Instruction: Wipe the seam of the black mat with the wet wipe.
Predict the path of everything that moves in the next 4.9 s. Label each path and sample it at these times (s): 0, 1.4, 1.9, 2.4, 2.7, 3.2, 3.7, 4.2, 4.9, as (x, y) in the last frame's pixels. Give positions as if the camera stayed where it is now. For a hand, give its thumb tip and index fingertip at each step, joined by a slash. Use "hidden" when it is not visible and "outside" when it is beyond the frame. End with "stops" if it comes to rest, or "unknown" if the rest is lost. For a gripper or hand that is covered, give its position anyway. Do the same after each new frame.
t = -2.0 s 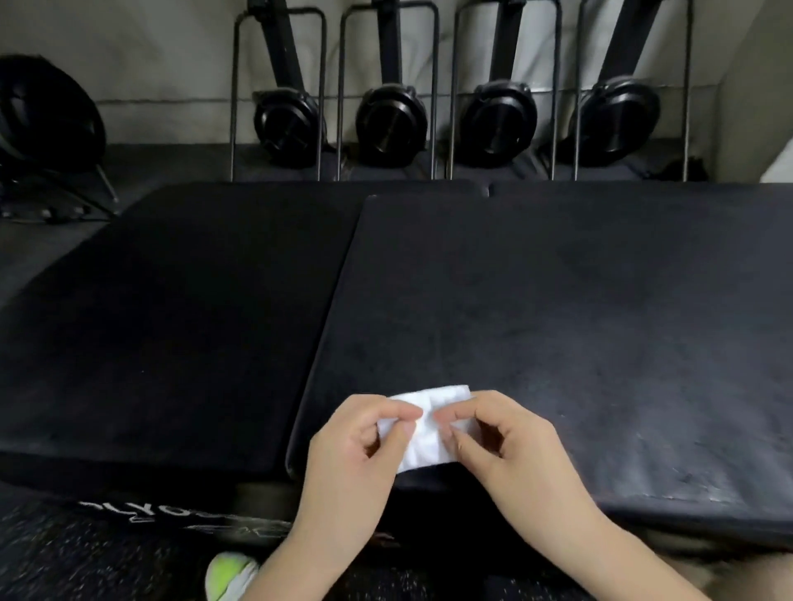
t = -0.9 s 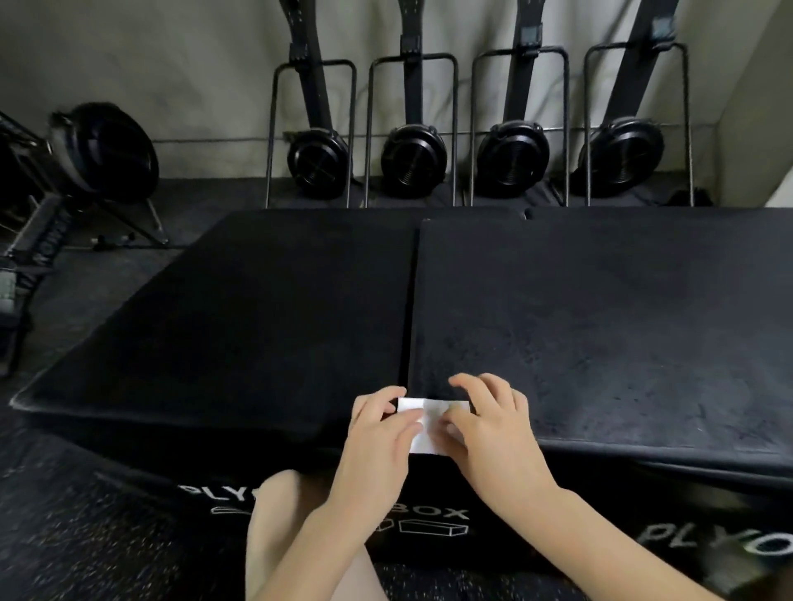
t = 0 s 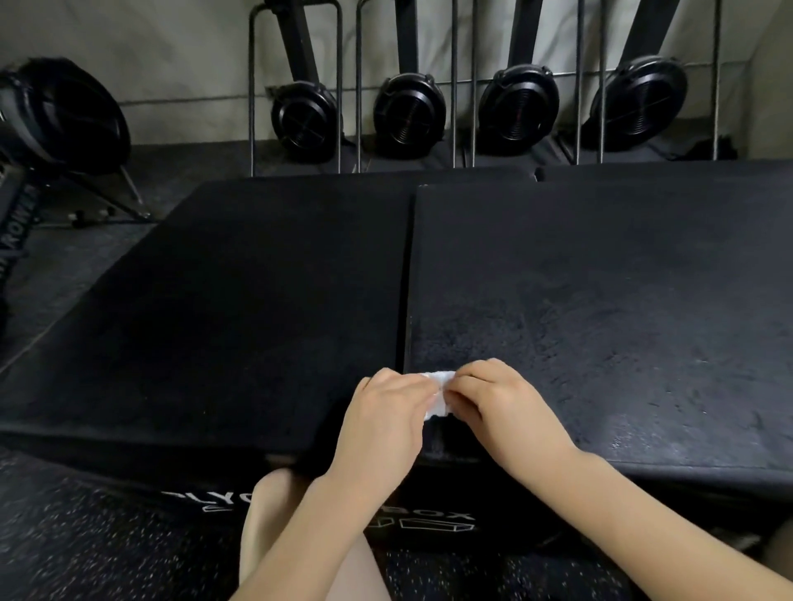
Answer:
white wet wipe: (439, 394) (441, 403) (438, 388) (438, 373) (442, 381) (447, 446) (479, 417) (519, 389) (552, 458)
left hand: (418, 400)/(435, 410) (415, 412)/(449, 411) (413, 396)/(438, 381) (406, 373)/(434, 370) (414, 385)/(426, 375) (418, 420)/(422, 393) (510, 406)/(480, 362) (467, 349)/(469, 365) (528, 366)/(536, 392)
right hand: (456, 400)/(456, 402) (466, 420)/(458, 421) (443, 392)/(446, 390) (470, 384)/(454, 375) (472, 378)/(462, 370) (447, 473)/(465, 439) (486, 402)/(492, 424) (574, 316)/(608, 378) (517, 330)/(519, 378)

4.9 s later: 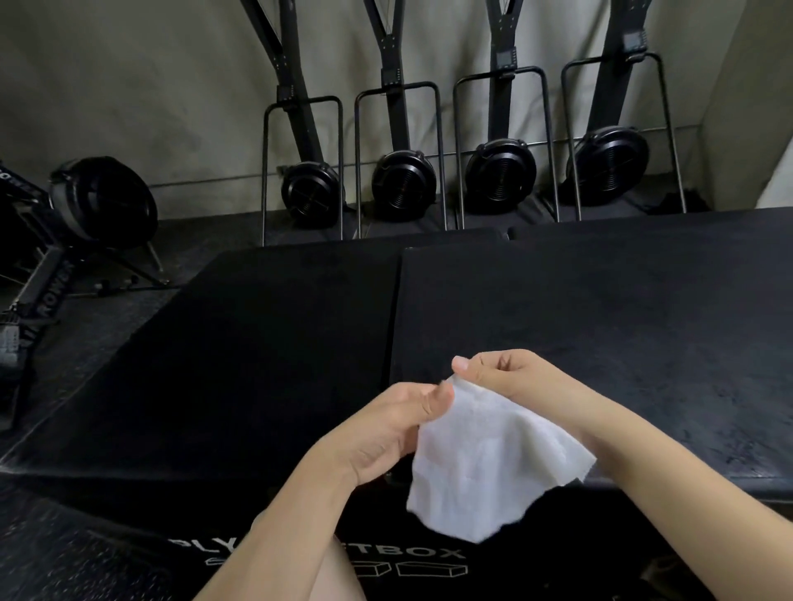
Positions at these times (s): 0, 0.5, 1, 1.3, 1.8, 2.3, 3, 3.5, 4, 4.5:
white wet wipe: (486, 459) (441, 404) (449, 400) (460, 383) (465, 391) (462, 387) (464, 420) (461, 415) (450, 398) (451, 391)
left hand: (458, 384)/(477, 410) (428, 341)/(444, 356) (425, 371)/(391, 317) (423, 366)/(428, 361) (435, 353)/(433, 351) (463, 358)/(459, 377) (447, 388)/(458, 392) (439, 385)/(436, 376) (438, 392)/(434, 359) (430, 366)/(436, 372)
right hand: (452, 359)/(465, 400) (497, 366)/(477, 362) (489, 373)/(487, 346) (501, 359)/(503, 362) (487, 336)/(496, 358) (512, 326)/(452, 381) (479, 384)/(461, 394) (475, 382)/(485, 395) (467, 393)/(466, 370) (468, 369)/(475, 377)

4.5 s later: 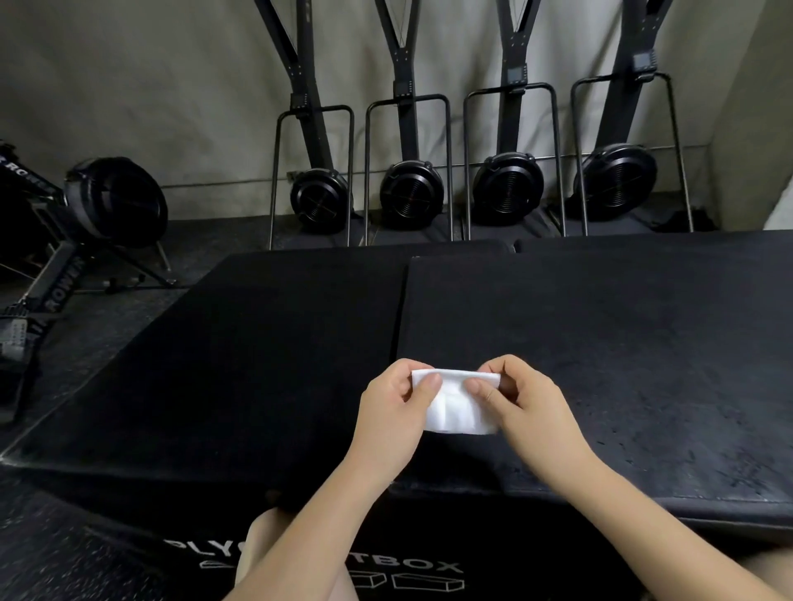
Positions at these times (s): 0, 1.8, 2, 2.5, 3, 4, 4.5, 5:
white wet wipe: (456, 401) (408, 445) (410, 435) (412, 443) (416, 410) (416, 384) (419, 319) (418, 346)
left hand: (435, 375)/(441, 381) (387, 449)/(410, 444) (380, 454)/(410, 440) (390, 457)/(422, 444) (388, 422)/(421, 408) (388, 392)/(423, 381) (401, 322)/(413, 318) (388, 356)/(414, 351)
right hand: (473, 380)/(480, 388) (442, 462)/(431, 458) (433, 445)/(424, 442) (424, 450)/(421, 451) (438, 420)/(430, 427) (428, 382)/(428, 395) (423, 320)/(424, 328) (426, 343)/(429, 355)

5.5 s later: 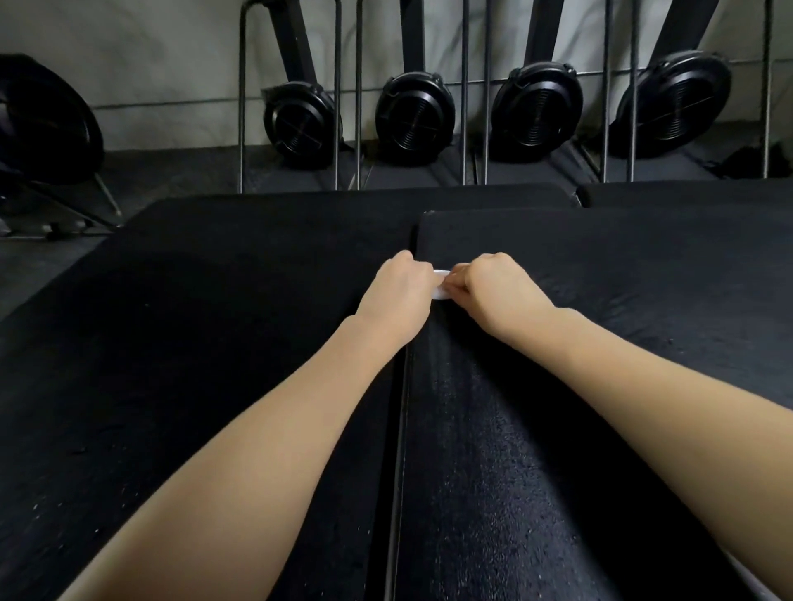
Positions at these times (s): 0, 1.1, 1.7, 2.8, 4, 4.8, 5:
white wet wipe: (441, 285) (438, 241) (441, 248) (481, 235) (492, 246) (504, 295) (508, 319)
left hand: (409, 284)/(424, 282) (410, 242)/(431, 241) (412, 247)/(424, 247) (456, 234)/(472, 237) (476, 238)/(495, 242) (480, 292)/(500, 291) (482, 317)/(512, 314)
right hand: (453, 283)/(461, 297) (452, 235)/(456, 249) (446, 243)/(461, 259) (483, 234)/(502, 246) (486, 246)/(507, 262) (504, 299)/(494, 298) (509, 324)/(513, 327)

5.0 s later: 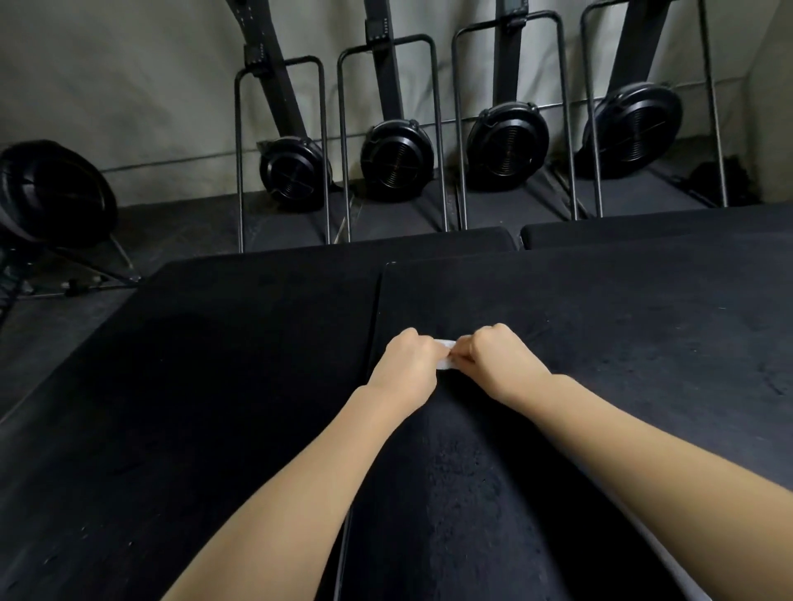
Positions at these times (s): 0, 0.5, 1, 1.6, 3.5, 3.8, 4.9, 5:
white wet wipe: (445, 354) (455, 455) (450, 460) (452, 502) outside outside outside outside
left hand: (421, 355)/(447, 350) (438, 463)/(463, 436) (415, 465)/(469, 433) (429, 513)/(468, 492) unknown
right hand: (447, 358)/(454, 359) (477, 473)/(443, 466) (445, 469)/(438, 454) (462, 506)/(468, 510) outside outside outside outside

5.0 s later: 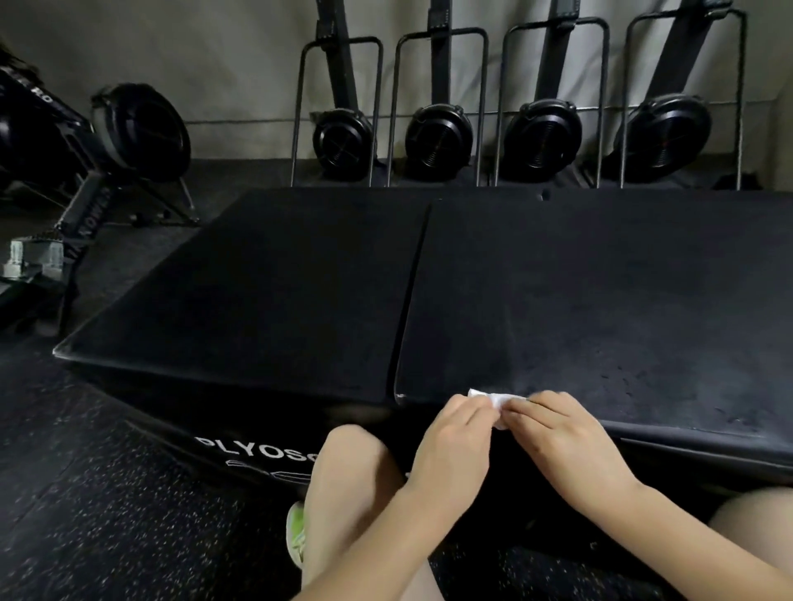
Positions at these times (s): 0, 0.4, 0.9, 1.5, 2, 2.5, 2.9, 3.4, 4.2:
white wet wipe: (499, 404) (389, 394) (396, 326) (399, 324) (405, 324) (410, 301) (414, 285) hidden hidden
left hand: (485, 414)/(496, 417) (377, 395)/(391, 383) (389, 337)/(392, 334) (395, 332)/(401, 327) (394, 326)/(405, 326) (411, 258)/(414, 256) (410, 283)/(411, 287) (410, 240)/(417, 236) (414, 228)/(420, 227)
right hand: (514, 422)/(501, 417) (401, 395)/(401, 412) (400, 338)/(396, 342) (403, 335)/(400, 337) (414, 335)/(407, 330) (419, 253)/(421, 258) (416, 290)/(413, 289) (426, 237)/(432, 245) (429, 226)/(431, 235)

